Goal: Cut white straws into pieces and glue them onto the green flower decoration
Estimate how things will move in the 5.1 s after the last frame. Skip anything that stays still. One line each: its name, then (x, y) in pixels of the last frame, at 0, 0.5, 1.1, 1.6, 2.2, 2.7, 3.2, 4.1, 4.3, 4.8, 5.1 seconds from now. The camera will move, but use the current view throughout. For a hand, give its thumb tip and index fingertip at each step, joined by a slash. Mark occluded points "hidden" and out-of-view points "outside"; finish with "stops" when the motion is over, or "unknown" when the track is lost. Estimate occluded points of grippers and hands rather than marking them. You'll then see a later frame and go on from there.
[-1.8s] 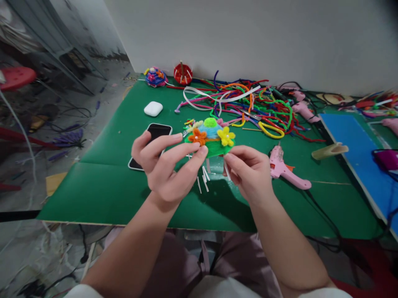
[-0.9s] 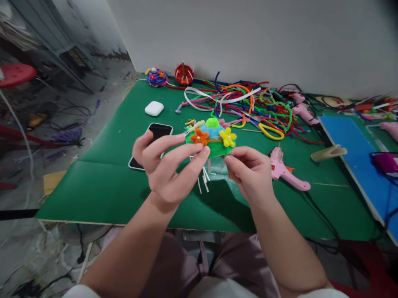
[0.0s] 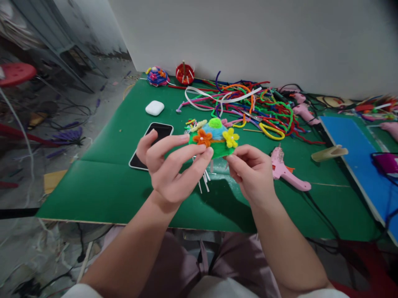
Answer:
green pipe-cleaner flower decoration: (214, 139) (214, 138) (208, 133) (201, 128) (197, 126) (213, 137) (212, 133) (229, 140) (230, 143) (223, 153) (220, 154)
white straw piece: hidden hidden (221, 156) (214, 152) (210, 151) (222, 159) (219, 156) (234, 157) (233, 148) (223, 137) (218, 131)
left hand: (204, 152)/(212, 159) (204, 150)/(211, 159) (195, 146)/(204, 150) (188, 141)/(194, 144) (185, 140)/(192, 143) (201, 148)/(209, 150) (197, 142)/(200, 143) (213, 153)/(214, 143) (212, 158)/(217, 139) (194, 141)/(202, 132) (198, 142)/(205, 137)
right hand: (226, 156)/(228, 161) (226, 155)/(227, 159) (219, 160)/(219, 161) (211, 163)/(211, 164) (215, 156)/(214, 159) (231, 154)/(230, 150) (253, 145)/(243, 144) (245, 143)/(243, 141) (245, 142)/(244, 140) (234, 144)/(232, 143) (231, 145)/(230, 136)

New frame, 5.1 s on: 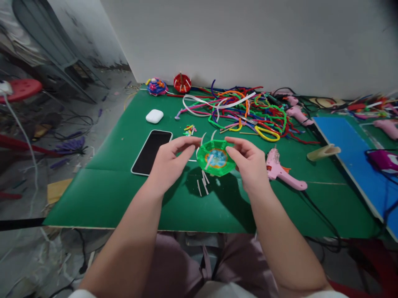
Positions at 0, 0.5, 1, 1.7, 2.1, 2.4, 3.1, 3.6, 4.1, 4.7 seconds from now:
green pipe-cleaner flower decoration: (216, 157) (215, 162) (213, 162) (213, 160) (215, 158) (222, 151) (219, 152) (229, 146) (230, 146) (226, 147)
white straw piece: (213, 136) (210, 140) (206, 142) (207, 140) (211, 137) (208, 131) (202, 134) (213, 127) (213, 127) (209, 129)
left hand: (195, 147)/(201, 142) (205, 150)/(202, 147) (203, 148)/(198, 140) (200, 147)/(192, 130) (194, 142)/(185, 125) (200, 149)/(191, 129) (203, 147)/(192, 129) (206, 149)/(194, 127) (217, 153)/(206, 136) (212, 153)/(204, 138)
right hand: (227, 148)/(225, 140) (224, 152)/(222, 146) (224, 155)/(222, 146) (226, 155)/(222, 145) (228, 151)/(226, 144) (236, 148)/(236, 140) (233, 152)/(231, 145) (244, 151)/(239, 146) (244, 151)/(239, 146) (240, 152)/(234, 148)

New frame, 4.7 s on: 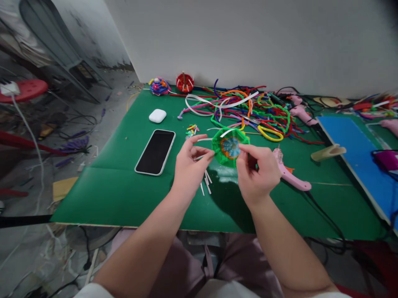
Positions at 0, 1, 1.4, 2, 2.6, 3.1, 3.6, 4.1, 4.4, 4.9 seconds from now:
green pipe-cleaner flower decoration: (230, 147) (216, 164) (212, 169) (213, 169) (216, 165) (227, 163) (223, 154) (232, 154) (227, 152) (226, 159)
pink hot glue gun: (285, 172) (285, 172) (285, 172) (285, 172) (285, 172) (285, 172) (285, 172) (280, 168) (286, 169) (298, 184)
left hand: (215, 153)/(207, 138) (200, 153)/(205, 141) (209, 154)/(207, 149) (209, 150)/(195, 140) (204, 150)/(197, 132) (205, 161)/(212, 150) (222, 155)/(220, 150) (232, 158)/(227, 151) (229, 159)/(221, 150) (224, 161)/(221, 154)
right hand: (244, 152)/(238, 147) (227, 154)/(226, 144) (222, 159)/(219, 150) (223, 158)/(220, 149) (227, 155)/(225, 144) (242, 152)/(239, 138) (243, 138)/(238, 127) (282, 182)/(285, 168) (285, 177)/(285, 172) (270, 195)/(267, 184)

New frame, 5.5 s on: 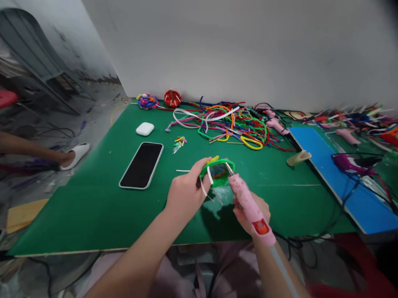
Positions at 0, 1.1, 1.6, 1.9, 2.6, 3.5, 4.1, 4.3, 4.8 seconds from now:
green pipe-cleaner flower decoration: (217, 171) (218, 171) (215, 170) (215, 172) (193, 155) (161, 139) (172, 143) (174, 144) (187, 149)
pink hot glue gun: (250, 206) (245, 206) (249, 205) (248, 204) (256, 174) (253, 169) stops
white straw piece: (210, 175) (210, 175) (209, 175) (211, 178) hidden hidden hidden hidden (179, 173)
white straw piece: hidden hidden hidden hidden hidden (196, 187) (190, 189) (190, 188) (219, 174)
left hand: (207, 176)/(209, 162) (207, 175)/(209, 161) (206, 173)/(208, 160) (206, 176)/(210, 162) (185, 159)/(185, 147) (158, 144)/(156, 139) (167, 147)/(166, 139) (168, 147)/(167, 139) (175, 159)/(174, 139)
right hand: (232, 204)/(233, 203) (233, 202)/(229, 201) (232, 202)/(231, 202) (232, 202)/(231, 200) (244, 185)/(250, 179) (200, 195)/(195, 186) (196, 187)/(195, 188) (197, 184)/(202, 181) (214, 173)/(212, 161)

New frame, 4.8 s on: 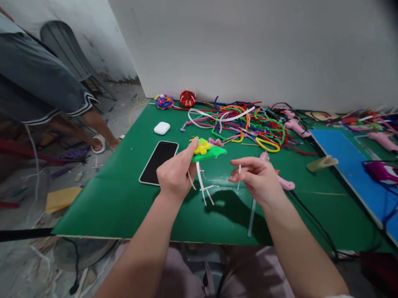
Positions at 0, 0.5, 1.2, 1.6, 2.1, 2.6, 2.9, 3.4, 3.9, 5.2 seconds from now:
green pipe-cleaner flower decoration: (208, 150) (218, 161) (218, 162) (218, 162) (219, 161) (219, 161) (220, 162) (220, 162) (220, 162) (217, 159)
white straw piece: (199, 173) (210, 184) (211, 187) (211, 187) (211, 186) (211, 186) (212, 186) (213, 186) (213, 186) (210, 184)
white straw piece: (239, 176) (233, 179) (232, 185) (232, 186) (232, 185) (230, 180) (230, 180) hidden hidden (228, 181)
left hand: (194, 159)/(197, 139) (202, 168)/(208, 150) (210, 171)/(209, 152) (210, 171)/(210, 152) (208, 169)/(211, 150) (204, 168)/(212, 150) (210, 171)/(212, 151) (212, 173)/(213, 151) (208, 169)/(213, 152) (204, 168)/(211, 149)
right hand: (234, 175)/(232, 163) (229, 180)/(230, 183) (230, 185)/(230, 190) (230, 185)/(230, 190) (230, 183)/(228, 186) (229, 183)/(230, 184) (229, 183)/(230, 185) (228, 182)/(230, 185) (229, 180)/(231, 185) (234, 176)/(226, 183)

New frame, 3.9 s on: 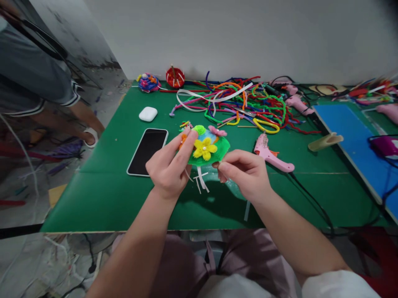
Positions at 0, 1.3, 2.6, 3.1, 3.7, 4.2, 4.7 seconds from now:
green pipe-cleaner flower decoration: (207, 147) (201, 143) (214, 142) (223, 130) (219, 133) (216, 135) (215, 135)
white straw piece: (200, 175) (195, 172) (202, 166) (209, 152) (209, 148) hidden hidden
white straw piece: hidden (217, 167) (221, 167) (226, 159) (223, 160) (221, 161) (220, 161)
left hand: (194, 156)/(196, 134) (187, 155)/(192, 131) (195, 151)/(185, 119) (201, 151)/(205, 149) (211, 151)/(211, 152) (208, 150)/(207, 152) (207, 150)/(205, 153)
right hand: (217, 167)/(220, 172) (224, 161)/(215, 170) (234, 146)/(240, 155) (240, 139)/(250, 153) (237, 141)/(246, 153) (234, 141)/(242, 153) (233, 143)/(241, 152)

